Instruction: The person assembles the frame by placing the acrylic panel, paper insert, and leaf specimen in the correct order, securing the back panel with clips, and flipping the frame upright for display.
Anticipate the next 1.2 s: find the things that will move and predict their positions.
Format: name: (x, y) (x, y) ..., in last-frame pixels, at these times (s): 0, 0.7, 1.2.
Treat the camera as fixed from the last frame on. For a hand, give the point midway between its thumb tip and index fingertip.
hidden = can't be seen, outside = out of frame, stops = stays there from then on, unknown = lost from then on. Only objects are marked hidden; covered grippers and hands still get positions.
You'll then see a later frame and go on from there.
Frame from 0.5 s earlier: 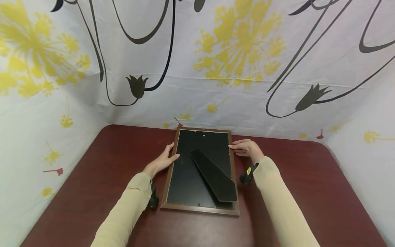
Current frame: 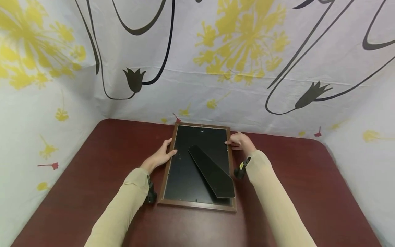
right hand: (230, 142) (232, 155) unknown

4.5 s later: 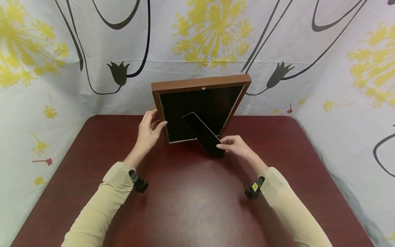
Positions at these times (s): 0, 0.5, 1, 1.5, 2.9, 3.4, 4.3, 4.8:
wooden picture frame with leaves: (200, 112) (200, 113) (201, 118) (201, 119) (202, 118) (202, 118) (207, 120) (207, 120)
left hand: (166, 115) (167, 118) (169, 125) (169, 126) (170, 132) (170, 133) (172, 144) (172, 145)
right hand: (222, 145) (222, 152) (222, 157) (222, 158) (229, 142) (222, 156) (234, 125) (232, 114)

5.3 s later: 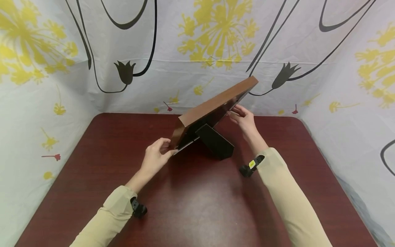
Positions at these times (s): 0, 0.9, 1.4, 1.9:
left hand: (178, 148) (204, 166) (212, 163) (221, 154)

